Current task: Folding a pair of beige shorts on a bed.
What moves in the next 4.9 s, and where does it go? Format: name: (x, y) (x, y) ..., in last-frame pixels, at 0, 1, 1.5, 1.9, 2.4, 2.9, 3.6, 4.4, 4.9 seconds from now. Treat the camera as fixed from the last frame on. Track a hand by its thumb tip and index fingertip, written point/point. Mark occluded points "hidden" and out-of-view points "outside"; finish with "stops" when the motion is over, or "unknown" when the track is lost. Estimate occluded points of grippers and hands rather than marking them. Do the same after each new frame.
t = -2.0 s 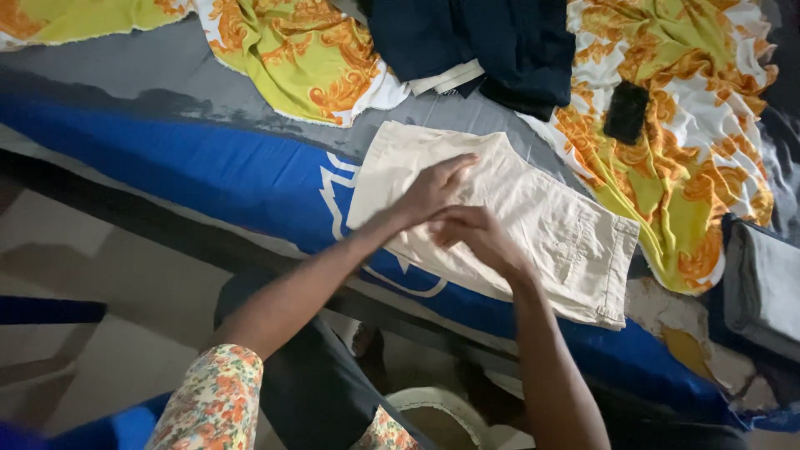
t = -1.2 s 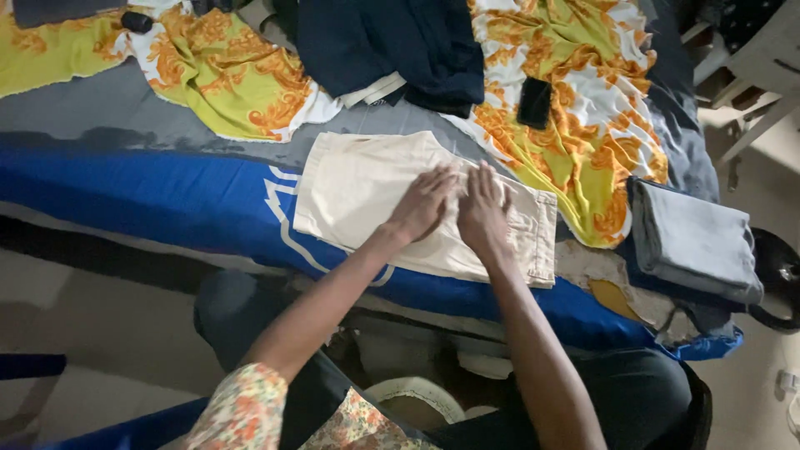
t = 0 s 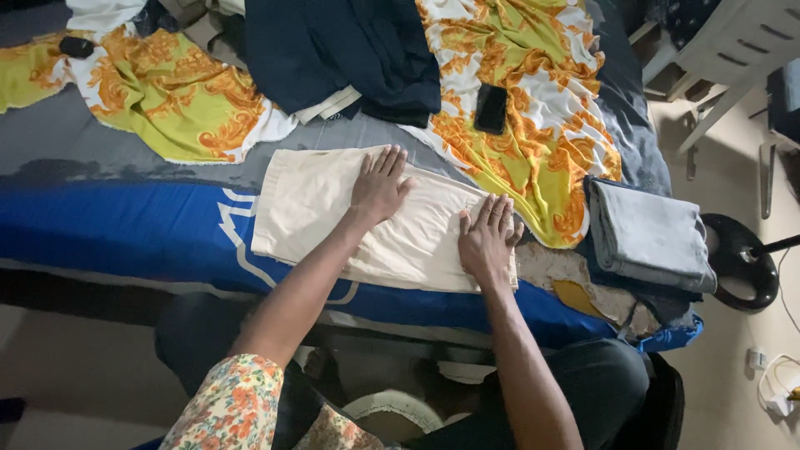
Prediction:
beige shorts: (382, 220) (382, 220) (382, 220) (378, 217) (370, 219) (359, 215) (357, 206) stops
left hand: (411, 180)/(403, 150) (441, 206)/(443, 174) (448, 291)/(458, 254) (416, 280)/(418, 269) (411, 290)/(412, 283) (455, 286)/(454, 269) (434, 215)/(433, 206) (429, 230)/(436, 202) (429, 222)/(429, 205)
right hand: (465, 214)/(496, 196) (464, 217)/(491, 196) (463, 205)/(486, 183) (431, 179)/(435, 161) (433, 174)/(435, 171) (439, 191)/(456, 167) (455, 213)/(453, 203) (454, 199)/(440, 187) (454, 199)/(437, 191)

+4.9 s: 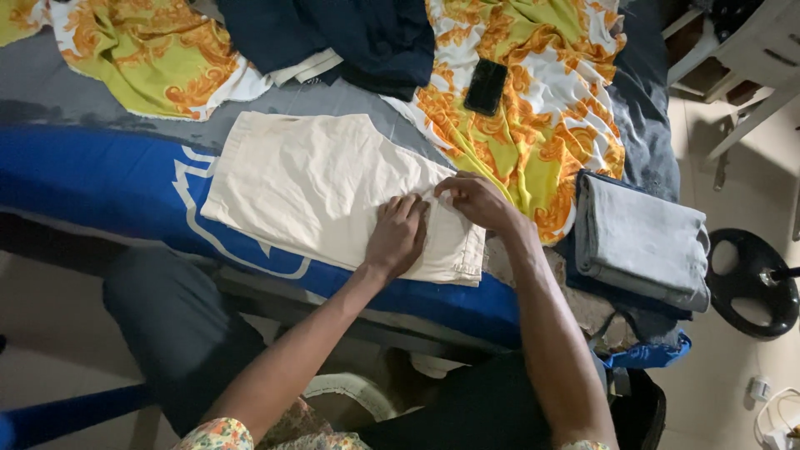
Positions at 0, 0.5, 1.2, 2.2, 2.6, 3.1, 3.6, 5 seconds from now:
beige shorts: (346, 198) (345, 199) (342, 200) (341, 198) (341, 197) (342, 198) (341, 196) (360, 225)
left hand: (423, 222)/(425, 205) (423, 223)/(426, 205) (423, 223)/(425, 204) (419, 221)/(423, 207) (419, 220)/(422, 205) (415, 226)/(421, 206) (423, 233)/(423, 196) (403, 192)/(402, 163)
right hand: (454, 201)/(437, 191) (450, 201)/(435, 195) (458, 206)/(433, 202) (450, 214)/(431, 213) (446, 214)/(429, 214) (435, 225)/(428, 218) (434, 223)/(428, 211) (440, 218)/(451, 188)

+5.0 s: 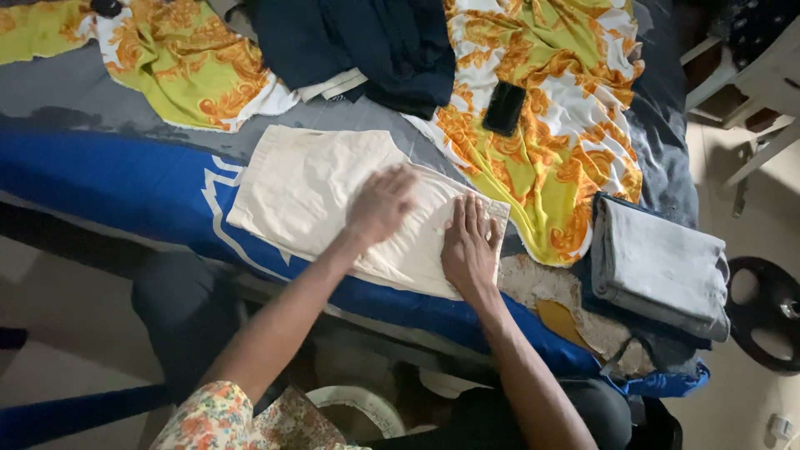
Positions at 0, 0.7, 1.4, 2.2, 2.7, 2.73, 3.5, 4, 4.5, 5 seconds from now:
beige shorts: (366, 212) (366, 212) (366, 212) (366, 212) (366, 212) (366, 212) (366, 212) (378, 228) (382, 224) (389, 223)
left hand: (415, 202)/(416, 173) (419, 199)/(424, 172) (401, 215)/(402, 185) (346, 167)/(344, 141) (393, 215)/(396, 186) (386, 213)/(389, 184) (382, 248)/(386, 217) (296, 204)/(276, 172) (283, 216)/(274, 214) (275, 217)/(269, 210)
right hand: (451, 228)/(462, 199) (441, 218)/(456, 191) (403, 198)/(415, 172) (402, 200)/(417, 176) (398, 211)/(411, 182) (398, 215)/(411, 186) (396, 234)/(405, 201) (380, 229)/(393, 198) stops

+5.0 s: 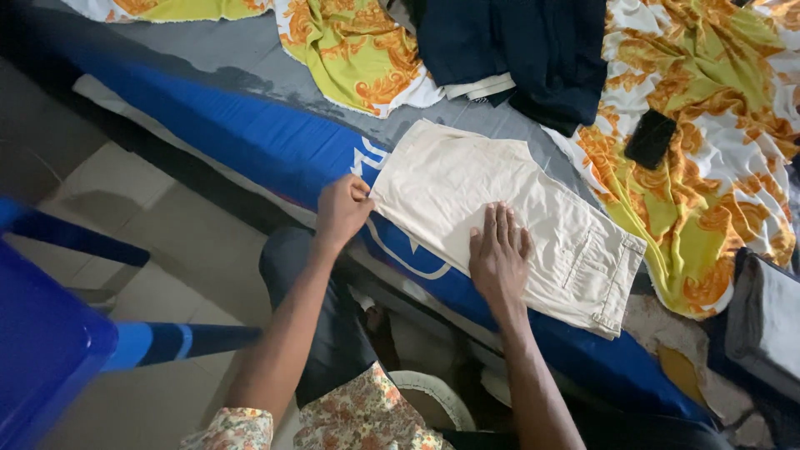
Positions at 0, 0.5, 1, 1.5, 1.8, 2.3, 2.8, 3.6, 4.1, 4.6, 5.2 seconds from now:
left hand: (375, 199)/(369, 192) (500, 216)/(506, 198) (425, 170)/(417, 138) (452, 162)/(457, 141) (449, 160)/(452, 127) (467, 176)/(470, 152) (448, 149)/(430, 119) (394, 179)/(389, 154) (383, 202)/(371, 184) (460, 193)/(466, 171) (461, 180)/(460, 150)
right hand: (476, 232)/(494, 205) (478, 239)/(498, 207) (477, 232)/(499, 206) (477, 236)/(499, 209) (478, 234)/(499, 210) (498, 177)/(511, 156) (507, 175)/(548, 167) (471, 188)/(496, 167) (471, 188)/(496, 167) (474, 188)/(499, 167) (508, 192)/(535, 173)

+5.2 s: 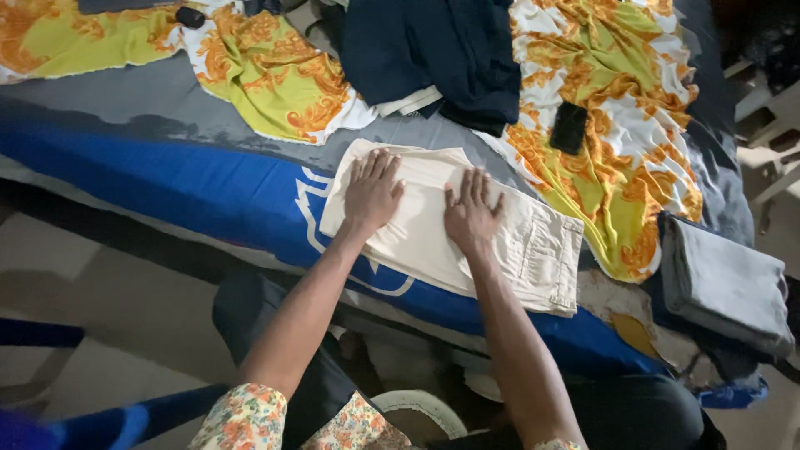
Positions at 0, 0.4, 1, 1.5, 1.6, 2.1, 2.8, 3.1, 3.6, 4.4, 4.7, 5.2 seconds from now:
left hand: (403, 185)/(397, 156) (410, 189)/(408, 159) (465, 205)/(464, 176) (449, 190)/(446, 163) (442, 186)/(437, 160) (446, 231)/(443, 202) (432, 217)/(424, 189) (400, 206)/(385, 176) (492, 242)/(496, 215) (492, 245)/(494, 215) (490, 247)/(491, 219) (489, 251)/(505, 219)
right hand: (449, 189)/(470, 167) (489, 205)/(520, 187) (463, 246)/(483, 221) (490, 208)/(516, 189) (499, 211)/(525, 193) (503, 220)/(525, 195) (456, 258)/(469, 227) (480, 283)/(507, 251) (511, 224)/(530, 205) (501, 209)/(517, 192) (488, 211)/(498, 193) (509, 219)/(522, 202)

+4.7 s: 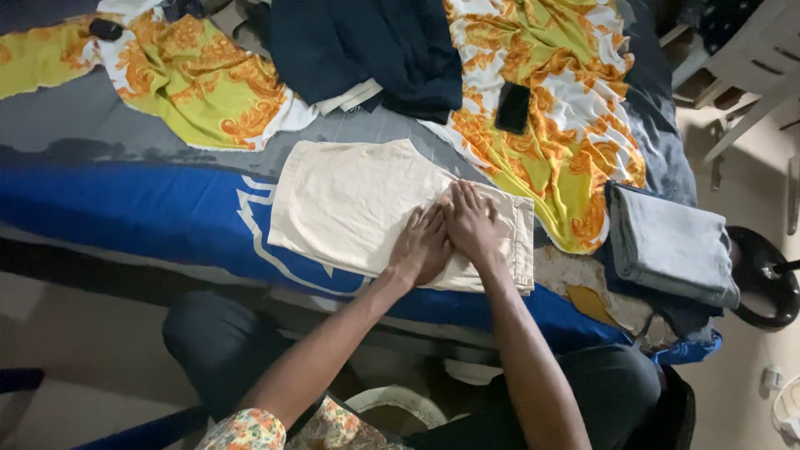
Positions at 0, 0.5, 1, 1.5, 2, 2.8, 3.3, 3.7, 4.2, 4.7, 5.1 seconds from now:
left hand: (451, 239)/(450, 210) (449, 243)/(461, 209) (457, 247)/(465, 222) (455, 251)/(458, 230) (427, 238)/(432, 226) (390, 205)/(383, 178) (356, 171)/(343, 144) (353, 177)/(338, 149) (349, 192)/(333, 165) stops
right hand: (447, 202)/(456, 183) (468, 207)/(480, 188) (480, 212)/(503, 193) (442, 199)/(439, 178) (426, 177)/(440, 150) (392, 178)/(396, 152) (391, 172)/(400, 147) (392, 172)/(402, 146) (388, 168)/(407, 143) (367, 182)/(380, 154) (377, 169)/(404, 145)

